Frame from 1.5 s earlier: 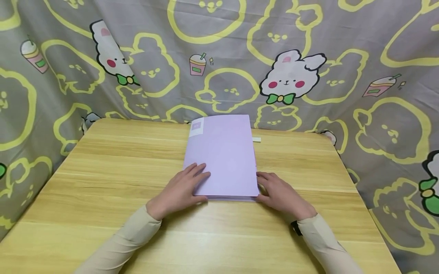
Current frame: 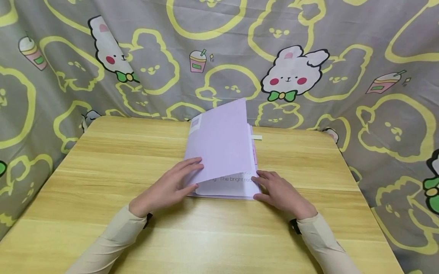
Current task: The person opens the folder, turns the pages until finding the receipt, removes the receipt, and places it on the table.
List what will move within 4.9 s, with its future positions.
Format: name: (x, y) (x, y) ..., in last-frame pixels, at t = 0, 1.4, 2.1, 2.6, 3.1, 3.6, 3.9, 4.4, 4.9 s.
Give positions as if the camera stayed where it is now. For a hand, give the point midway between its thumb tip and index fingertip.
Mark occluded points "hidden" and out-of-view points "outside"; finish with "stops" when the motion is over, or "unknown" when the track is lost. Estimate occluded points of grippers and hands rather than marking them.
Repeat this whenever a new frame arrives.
lilac folder: (218, 148) (188, 154) (180, 152) (177, 154) stops
white page with large print: (230, 184) (230, 184) (230, 184) (230, 184) (230, 184) (230, 184) (230, 184) (230, 184) (225, 158)
left hand: (201, 178) (171, 160) (134, 146) (119, 150) (117, 161) (141, 175) (151, 180) (156, 186) (156, 186)

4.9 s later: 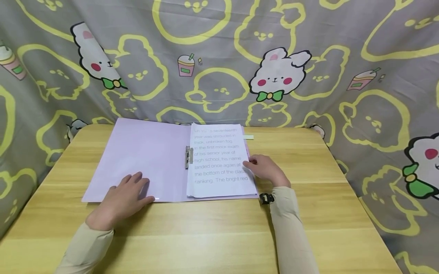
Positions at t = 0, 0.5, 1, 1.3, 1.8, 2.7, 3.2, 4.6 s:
white page with large print: (218, 160) (218, 160) (219, 159) (219, 158) (219, 158) (219, 156) (211, 155) (176, 166)
right hand: (246, 165) (246, 165) (247, 161) (246, 157) (238, 149) (221, 149) (210, 158) (192, 174)

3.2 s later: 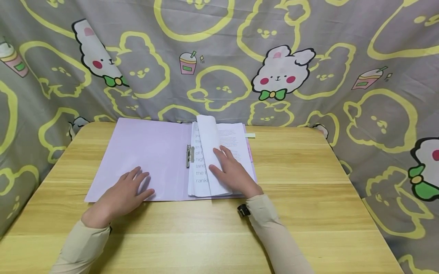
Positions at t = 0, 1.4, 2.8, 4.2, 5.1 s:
white page with large print: (212, 154) (177, 164) (169, 159) stops
right hand: (212, 157) (193, 174) (185, 189) (227, 161) (240, 158)

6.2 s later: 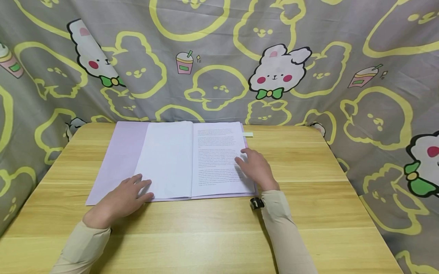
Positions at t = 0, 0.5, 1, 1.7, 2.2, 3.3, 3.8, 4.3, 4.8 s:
white page with small print: (219, 158) (219, 157) (219, 157) (219, 157) (220, 156) (218, 153) (215, 153) (210, 154) (205, 156)
right hand: (239, 155) (240, 155) (239, 154) (234, 154) (230, 156) (219, 158) (215, 160) (212, 162) (209, 164)

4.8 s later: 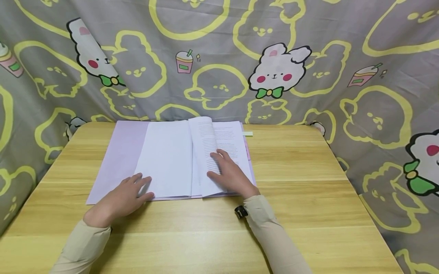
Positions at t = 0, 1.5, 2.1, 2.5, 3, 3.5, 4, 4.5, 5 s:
white page with small print: (204, 155) (197, 155) (191, 155) (188, 156) (182, 160) (175, 162) (172, 160) stops
right hand: (209, 163) (202, 166) (198, 170) (196, 173) (194, 177) (191, 179) (189, 183) (187, 187) (191, 182)

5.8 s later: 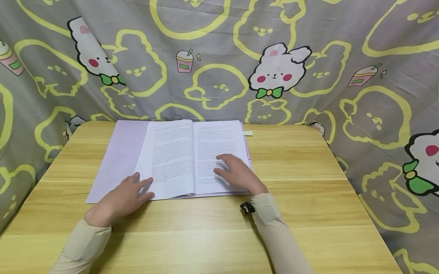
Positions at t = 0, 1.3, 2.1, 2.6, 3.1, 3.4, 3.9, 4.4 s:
right hand: (215, 165) (237, 157) (238, 155) (239, 152) (238, 154) stops

